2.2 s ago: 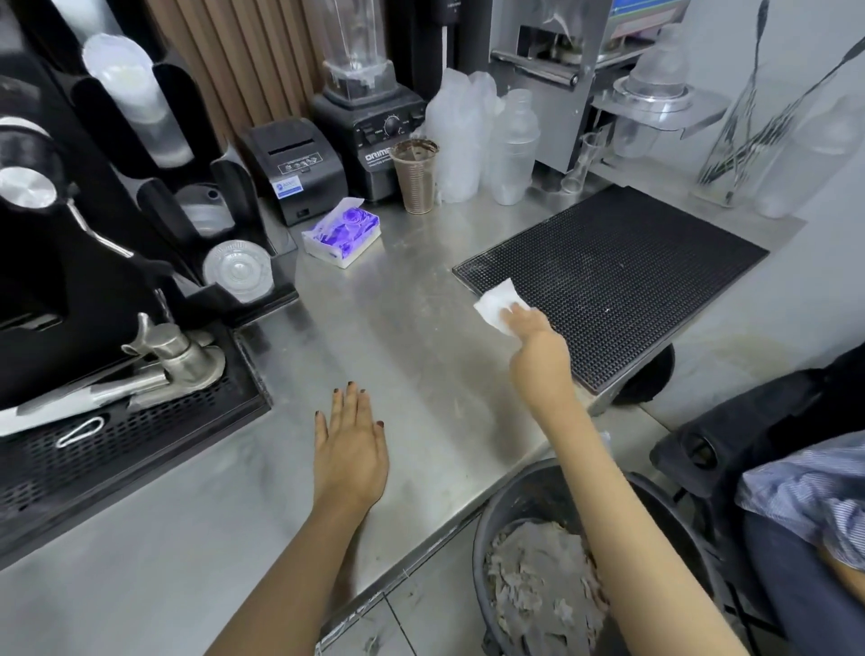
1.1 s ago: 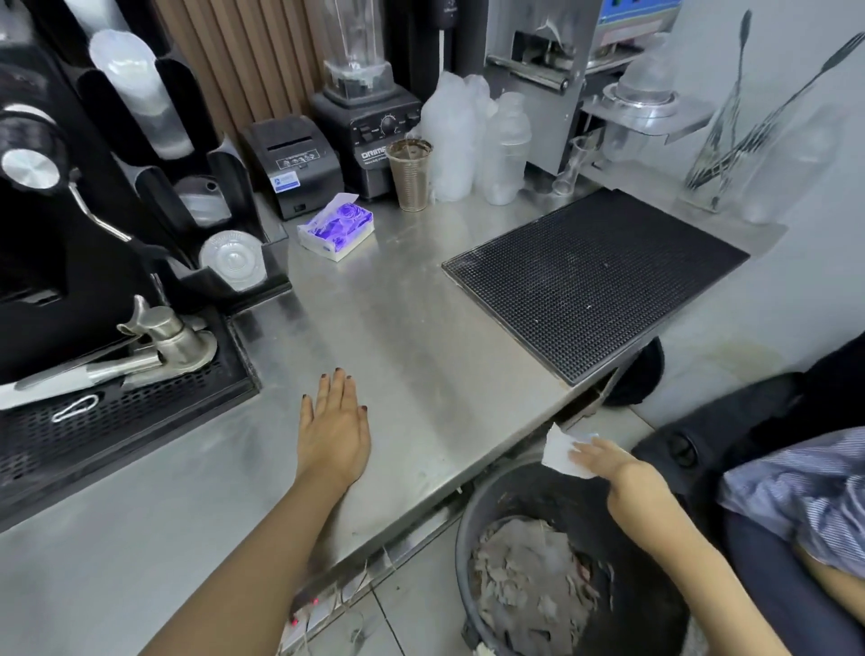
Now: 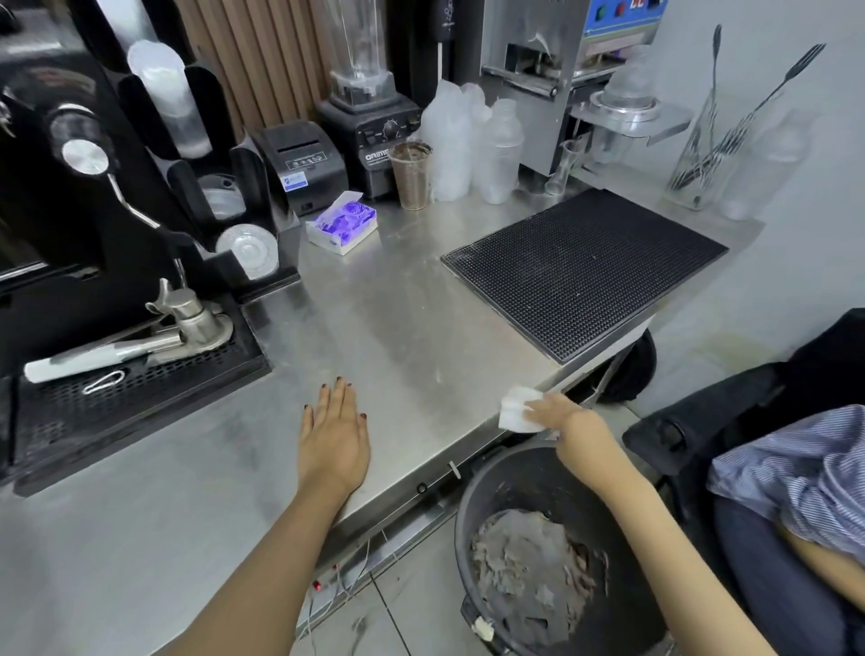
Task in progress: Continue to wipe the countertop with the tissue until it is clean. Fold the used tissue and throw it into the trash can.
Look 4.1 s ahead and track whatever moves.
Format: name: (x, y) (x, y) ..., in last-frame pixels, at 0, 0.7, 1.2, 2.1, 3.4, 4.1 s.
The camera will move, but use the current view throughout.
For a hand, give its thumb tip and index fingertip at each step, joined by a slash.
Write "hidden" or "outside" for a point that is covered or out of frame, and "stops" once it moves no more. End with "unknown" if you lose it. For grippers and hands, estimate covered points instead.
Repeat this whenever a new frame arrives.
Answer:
white tissue: (522, 410) (507, 362) (422, 396) (506, 384) (536, 391) (602, 431)
left hand: (356, 410)/(345, 377) (352, 409)/(342, 377) (352, 410)/(341, 378) (351, 408)/(342, 377) (351, 411)/(342, 381) (590, 411)/(587, 334)
right hand: (563, 426)/(522, 396) (524, 393)/(504, 358) (436, 437)/(419, 404) (487, 425)/(495, 380) (511, 434)/(529, 384) (628, 440)/(601, 423)

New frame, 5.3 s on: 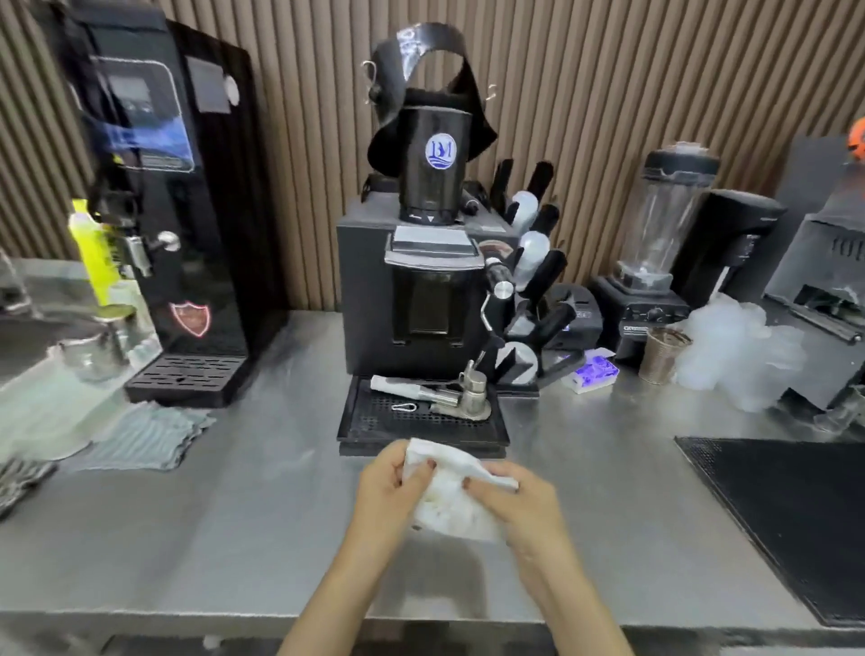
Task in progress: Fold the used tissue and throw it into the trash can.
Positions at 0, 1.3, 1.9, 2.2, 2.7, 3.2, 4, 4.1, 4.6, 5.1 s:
white tissue: (451, 492) (295, 451) (286, 456) (285, 457) (278, 456) (257, 455) (223, 443) (203, 445) (147, 449) (122, 448)
left hand: (428, 463)/(440, 465) (274, 438)/(284, 429) (265, 458)/(258, 451) (261, 460)/(253, 457) (249, 462)/(254, 455) (237, 470)/(225, 451) (191, 447)/(166, 439) (167, 450)/(152, 445) (118, 453)/(119, 441) (94, 455)/(98, 445)
right hand: (460, 488)/(463, 473) (314, 445)/(303, 449) (319, 444)/(300, 442) (320, 450)/(302, 447) (312, 460)/(292, 450) (283, 450)/(285, 419) (252, 436)/(242, 435) (239, 439)/(229, 439) (177, 449)/(171, 444) (154, 432)/(151, 425)

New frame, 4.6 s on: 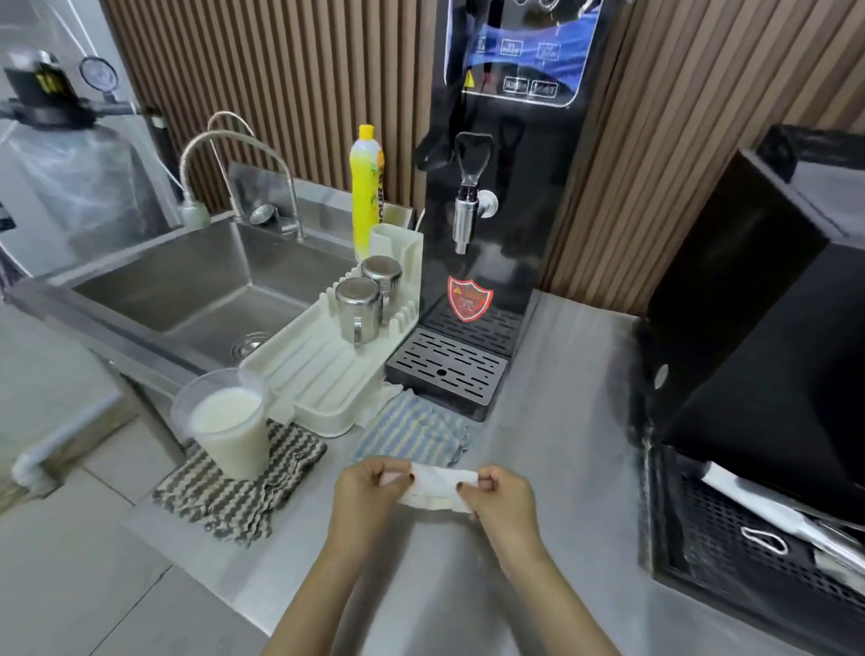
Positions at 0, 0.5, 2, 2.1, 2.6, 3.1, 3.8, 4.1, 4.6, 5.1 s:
white tissue: (437, 487) (393, 449) (381, 454) (380, 453) (380, 453) (377, 454) (471, 486) (533, 497) (547, 523) (529, 513)
left hand: (405, 479)/(412, 471) (367, 448)/(370, 435) (359, 447)/(363, 436) (358, 447)/(364, 436) (360, 449)/(365, 439) (360, 451)/(364, 439) (463, 437)/(484, 447) (525, 466)/(542, 441) (521, 532)/(542, 543) (484, 489)/(494, 466)
right hand: (463, 494)/(464, 493) (426, 442)/(421, 429) (383, 492)/(391, 486) (377, 490)/(384, 483) (384, 485)/(393, 480) (374, 479)/(391, 457) (485, 484)/(484, 464) (540, 513)/(542, 509) (609, 570)/(587, 544) (513, 562)/(515, 531)

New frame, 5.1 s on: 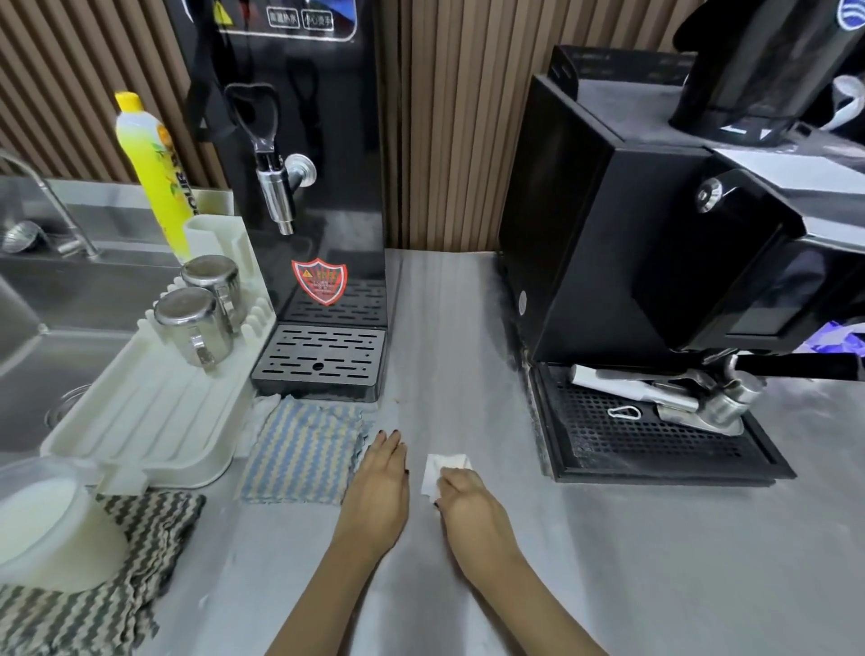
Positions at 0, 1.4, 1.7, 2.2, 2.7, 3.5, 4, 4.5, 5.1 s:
white tissue: (443, 473) (488, 506) (491, 457) (494, 460) (493, 465) (501, 454) (485, 524) (504, 527) (507, 529)
left hand: (396, 468)/(400, 441) (401, 465)/(395, 442) (405, 465)/(395, 439) (410, 521)/(393, 504) (416, 543)/(390, 498) (406, 529)/(391, 488) (406, 529)/(389, 485) (407, 534)/(389, 497) (411, 535)/(390, 495)
right hand: (441, 525)/(435, 495) (521, 586)/(506, 552) (511, 511)/(509, 488) (510, 461)/(509, 471) (510, 483)/(505, 475) (524, 457)/(516, 452) (501, 568)/(498, 548) (524, 603)/(514, 570) unknown

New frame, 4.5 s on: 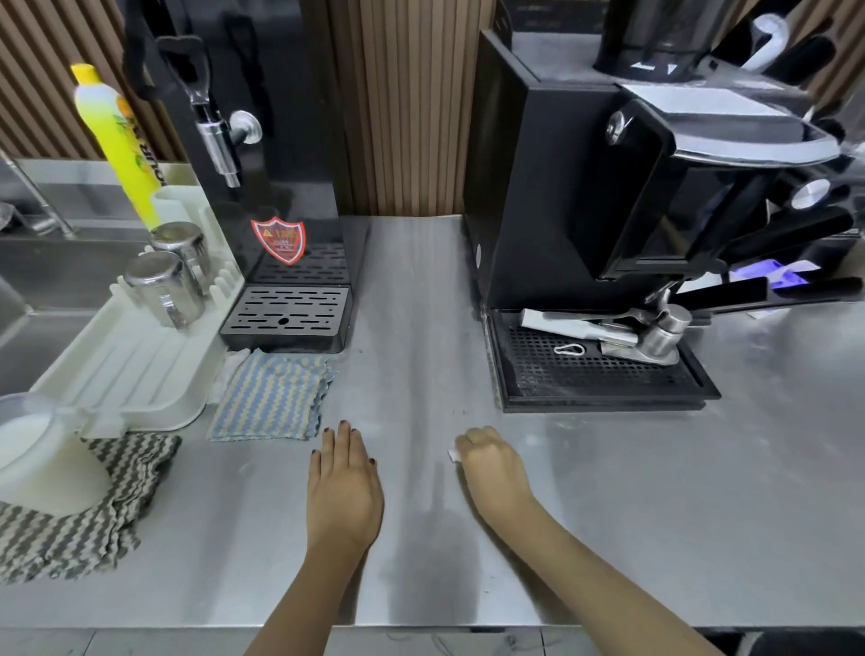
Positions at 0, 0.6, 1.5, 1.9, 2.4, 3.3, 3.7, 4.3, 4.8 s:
white tissue: (456, 453) (458, 454) (462, 456) (447, 449) (457, 399) (464, 403) (447, 496) (474, 581) (647, 585)
left hand: (364, 459)/(351, 432) (366, 459)/(352, 430) (364, 459)/(351, 433) (366, 457)/(352, 431) (366, 456)/(350, 422) (369, 470)/(358, 432) (369, 468)/(360, 430) (366, 471)/(358, 436) (533, 492)/(530, 465)

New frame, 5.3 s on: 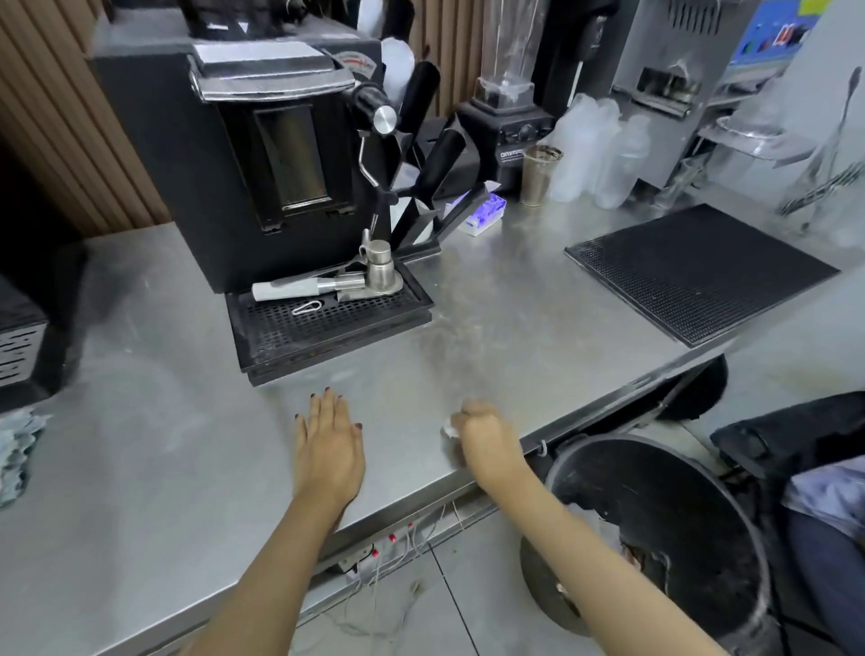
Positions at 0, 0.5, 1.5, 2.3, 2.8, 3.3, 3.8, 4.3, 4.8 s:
white tissue: (451, 427) (451, 418) (434, 411) (444, 321) (480, 315) (460, 295) (467, 322) (492, 307) (515, 321)
left hand: (351, 417)/(337, 389) (350, 417)/(333, 388) (351, 420)/(336, 389) (354, 418)/(330, 390) (438, 362)/(413, 342) (438, 362)/(411, 340) (444, 358)/(408, 341) stops
right hand: (465, 442)/(458, 441) (469, 416)/(457, 409) (449, 435)/(442, 434) (456, 319)/(450, 323) (492, 313)/(484, 316) (476, 291)/(469, 290) (479, 316)/(470, 323) (505, 309)/(496, 314) (532, 335)/(523, 338)

